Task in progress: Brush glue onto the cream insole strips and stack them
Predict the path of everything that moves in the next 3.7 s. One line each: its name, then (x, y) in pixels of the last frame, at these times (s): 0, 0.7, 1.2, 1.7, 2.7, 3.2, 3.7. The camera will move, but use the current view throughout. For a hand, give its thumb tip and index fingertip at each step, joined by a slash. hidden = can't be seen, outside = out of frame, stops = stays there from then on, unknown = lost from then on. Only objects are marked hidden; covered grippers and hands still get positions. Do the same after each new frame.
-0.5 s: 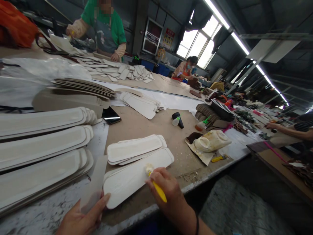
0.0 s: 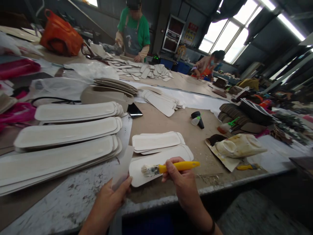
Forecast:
yellow-handled glue brush: (170, 168) (187, 160) (153, 172) (200, 164) (150, 162) (189, 153) (184, 153)
translucent white lining strip: (122, 168) (124, 168) (133, 166) (200, 183) (153, 168) (155, 167) (155, 166)
translucent white lining strip: (121, 173) (122, 173) (120, 188) (131, 214) (124, 172) stops
left hand: (134, 175)/(129, 188) (135, 176)/(131, 181) (137, 182)/(141, 200) (140, 203)/(136, 217) (139, 169)/(133, 179) unknown
right hand: (166, 161)/(167, 165) (180, 155)/(182, 158) (140, 173)/(139, 177) (183, 159)/(184, 164) (147, 169)/(150, 169) (185, 154)/(187, 156) (181, 154)/(185, 155)

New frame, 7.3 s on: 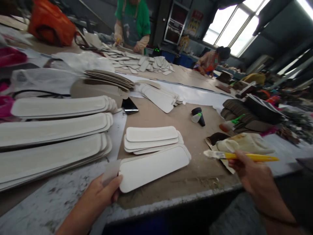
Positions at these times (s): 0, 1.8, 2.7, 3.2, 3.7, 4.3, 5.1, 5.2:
yellow-handled glue brush: (237, 156) (156, 194) (147, 165) (142, 164) (140, 165) (186, 155) (201, 158) (204, 159)
translucent white lining strip: (111, 173) (131, 203) (139, 180) (145, 172) (147, 172) (151, 170) (151, 170) (154, 170)
right hand: (233, 148)/(237, 153) (137, 194)/(142, 200) (139, 173)/(145, 176) (138, 168)/(143, 168) (139, 171)/(144, 167) (185, 157)/(185, 157) (193, 157)/(195, 162) (192, 157)/(194, 161)

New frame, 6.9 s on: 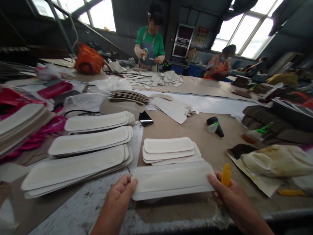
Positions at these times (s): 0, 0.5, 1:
yellow-handled glue brush: (225, 181) (217, 165) (212, 155)
cream insole strip: (173, 180) (156, 145) (175, 175)
translucent white lining strip: (173, 178) (159, 145) (176, 174)
left hand: (141, 177)/(142, 177) (136, 145)/(143, 150) (145, 178)/(139, 171)

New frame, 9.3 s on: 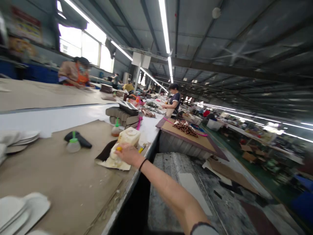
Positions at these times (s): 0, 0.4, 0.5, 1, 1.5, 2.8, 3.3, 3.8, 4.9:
yellow-handled glue brush: hidden (120, 156) (100, 175) hidden hidden hidden hidden hidden hidden

